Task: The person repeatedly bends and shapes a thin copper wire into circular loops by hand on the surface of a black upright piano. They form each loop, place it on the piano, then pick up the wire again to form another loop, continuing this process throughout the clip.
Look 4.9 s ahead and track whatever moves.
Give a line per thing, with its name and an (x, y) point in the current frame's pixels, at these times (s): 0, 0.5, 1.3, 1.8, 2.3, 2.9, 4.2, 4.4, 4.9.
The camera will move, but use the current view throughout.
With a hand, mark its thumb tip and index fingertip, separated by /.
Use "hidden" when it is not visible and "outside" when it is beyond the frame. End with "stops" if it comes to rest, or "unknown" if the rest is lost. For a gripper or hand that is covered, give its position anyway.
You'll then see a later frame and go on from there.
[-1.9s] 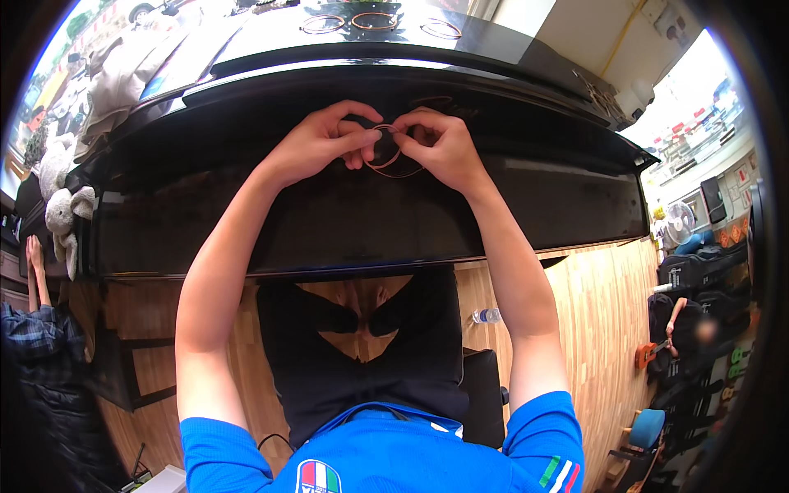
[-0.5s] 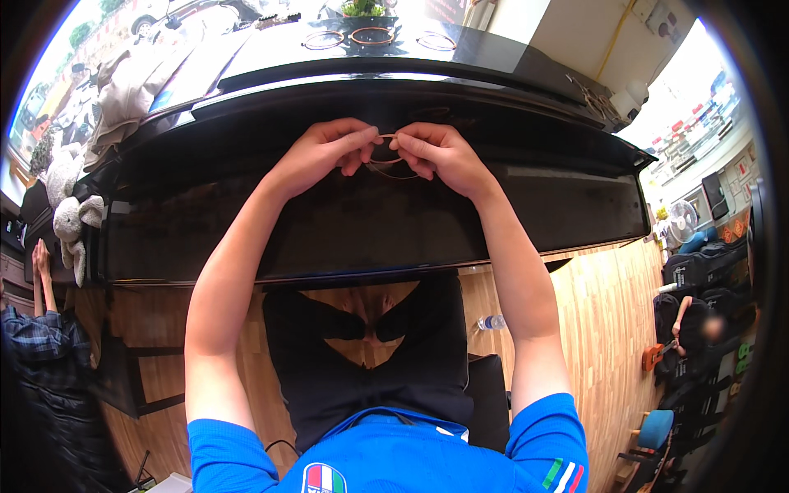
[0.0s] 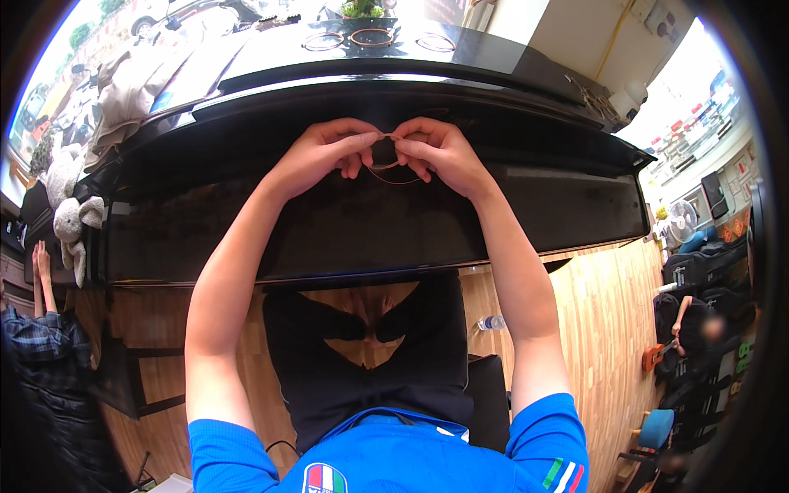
left hand: (370, 135)/(378, 138) (371, 140)/(374, 138) (367, 153)/(372, 151) (369, 150)/(368, 152) (372, 139)/(377, 138) (381, 177)/(391, 131) (381, 160)/(377, 120) (381, 161)/(378, 124) (376, 159)/(370, 125)
right hand: (402, 144)/(393, 140) (403, 134)/(394, 136) (406, 130)/(398, 131) (405, 131)/(399, 131) (405, 132)/(398, 135) (405, 133)/(398, 138) (416, 144)/(391, 139) (406, 167)/(383, 156) (410, 129)/(388, 139)

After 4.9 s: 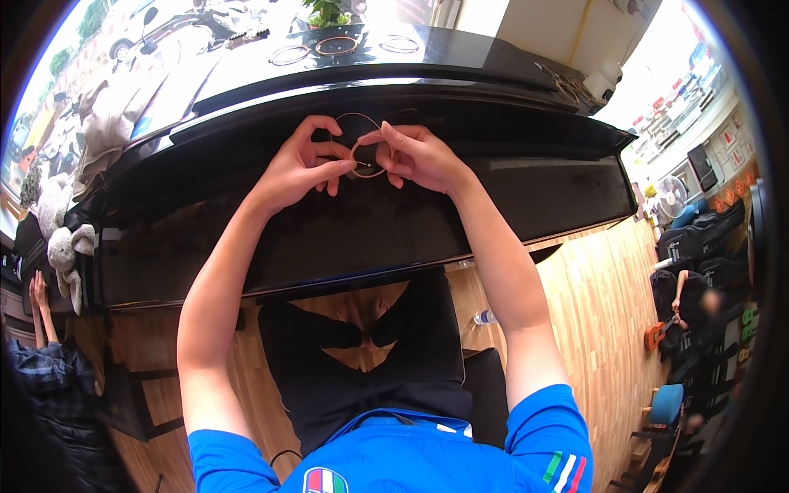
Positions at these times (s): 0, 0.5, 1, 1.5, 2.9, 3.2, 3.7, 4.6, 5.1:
thin copper wire coil: (369, 154) (375, 173) (369, 177) (351, 133) (357, 144) (361, 163) (372, 169) (362, 171) (352, 176)
left hand: (350, 165)/(342, 132) (321, 129)/(338, 141) (354, 162)/(355, 170) (329, 126)/(337, 147) (339, 145)/(348, 148) (349, 161)/(354, 168) (346, 166)/(351, 171) (345, 156)/(351, 170) (346, 164)/(366, 157)
right hand: (381, 132)/(360, 144) (379, 141)/(365, 157) (378, 149)/(365, 150) (388, 137)/(366, 158) (382, 142)/(368, 142) (381, 145)/(363, 137) (380, 151)/(367, 154) (381, 156)/(366, 157) (396, 120)/(381, 171)

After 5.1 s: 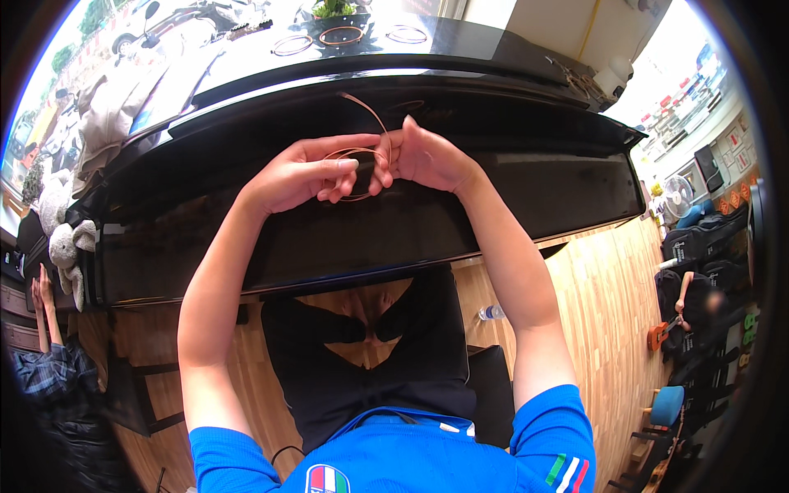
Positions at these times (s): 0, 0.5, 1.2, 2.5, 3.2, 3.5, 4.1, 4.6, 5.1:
thin copper wire coil: (357, 170) (364, 167) (382, 177) (371, 182) (360, 136) (339, 147) (350, 200) (331, 132) (184, 136)
left hand: (351, 157)/(372, 151) (334, 146)/(355, 157) (346, 163)/(358, 169) (326, 150)/(343, 165) (304, 124)/(314, 157) (307, 128)/(313, 163) (331, 158)/(336, 181) (240, 106)/(254, 132) (57, 313)/(59, 319)
right hand: (404, 112)/(387, 165) (386, 156)/(387, 160) (393, 133)/(393, 151) (407, 128)/(399, 146) (493, 215)/(481, 206) (546, 218)/(544, 223) (367, 178)/(331, 225) (522, 230)/(502, 236) (487, 131)/(481, 139)

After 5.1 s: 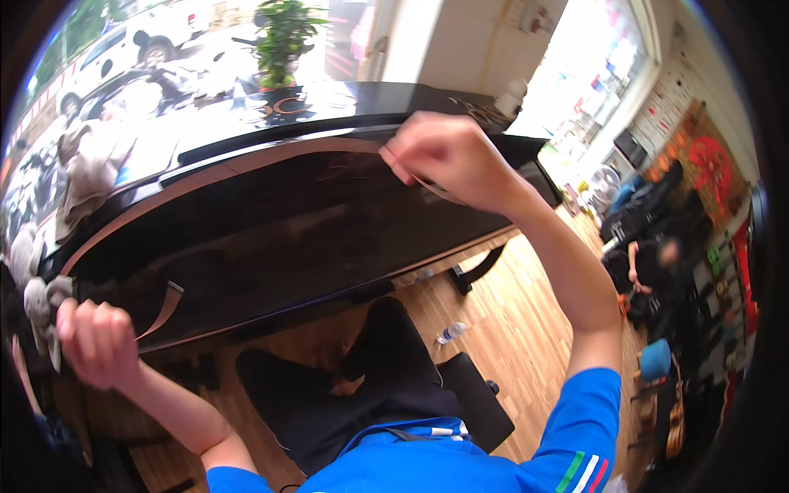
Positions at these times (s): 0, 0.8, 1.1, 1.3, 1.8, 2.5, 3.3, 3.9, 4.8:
thin copper wire coil: (228, 166) (162, 178) (175, 191) (172, 178) (167, 177) (180, 177) (167, 174) (166, 183) (161, 182)
left hand: (64, 329)/(65, 335) (132, 283)/(143, 263) (150, 241)/(160, 229) (155, 225)/(167, 215) (160, 206)/(152, 196) (176, 216)/(168, 205) (170, 209)/(148, 204) (224, 134)/(214, 132) (266, 106)/(260, 104)
right hand: (406, 161)/(404, 166) (235, 14)/(235, 14) (242, 26)/(241, 27) (238, 73)/(243, 72) (244, 96)/(234, 91) (193, 99)/(190, 96) (375, 82)/(372, 71) (371, 92)/(371, 84) (369, 92)/(370, 86)

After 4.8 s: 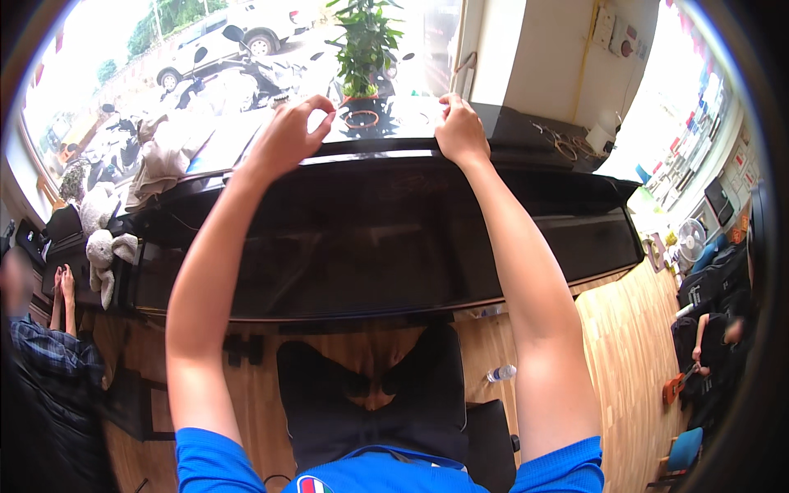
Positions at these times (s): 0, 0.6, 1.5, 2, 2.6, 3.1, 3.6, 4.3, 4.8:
thin copper wire coil: (320, 121) (371, 225) (365, 221) (364, 221) (369, 216) (364, 216) (362, 217) (362, 213) (367, 209)
left hand: (327, 119)/(324, 116) (358, 213)/(369, 214) (358, 214)/(360, 204) (359, 212)/(357, 204) (355, 207)/(358, 203) (351, 207)/(357, 201) (341, 197)/(353, 201) (350, 205)/(349, 200) (343, 195)/(348, 196)
right hand: (443, 111)/(446, 103) (467, 108)/(466, 92) (369, 211)/(369, 201) (371, 211)/(371, 205) (374, 207)/(370, 208) (375, 206)/(373, 204) (373, 207)/(371, 204) (374, 205)/(371, 204) (378, 201)/(377, 200)

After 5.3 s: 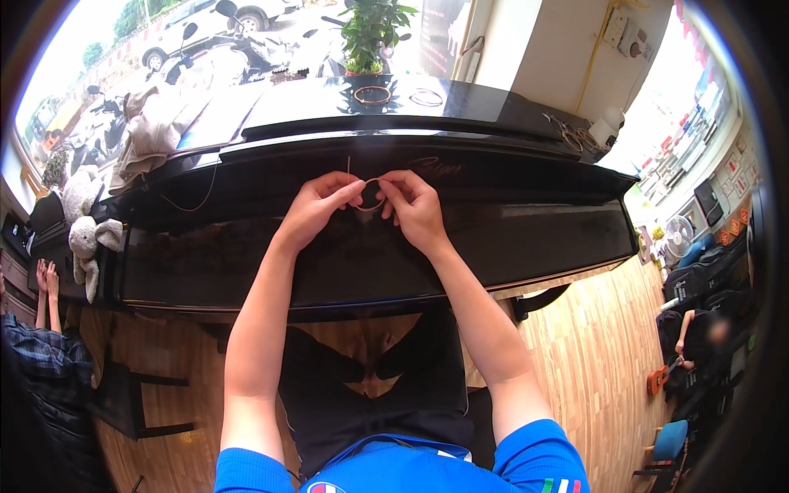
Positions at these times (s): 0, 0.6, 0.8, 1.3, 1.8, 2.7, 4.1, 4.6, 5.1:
thin copper wire coil: (369, 195) (367, 195) (371, 200) (371, 200) (374, 207) (378, 208) (382, 190) (380, 194) (372, 189)
left hand: (360, 187)/(361, 189) (358, 181)/(362, 183) (354, 175)/(363, 189) (370, 203)/(363, 196) (363, 186)/(357, 168) (382, 225)/(381, 197) (368, 198)/(372, 191) (364, 190)/(371, 192) (350, 177)/(362, 183)
right hand: (384, 185)/(380, 182) (386, 182)/(378, 181) (390, 181)/(379, 193) (382, 185)/(378, 196) (390, 180)/(387, 183) (408, 168)/(407, 171) (391, 178)/(389, 186) (391, 177)/(386, 186) (375, 194)/(378, 181)

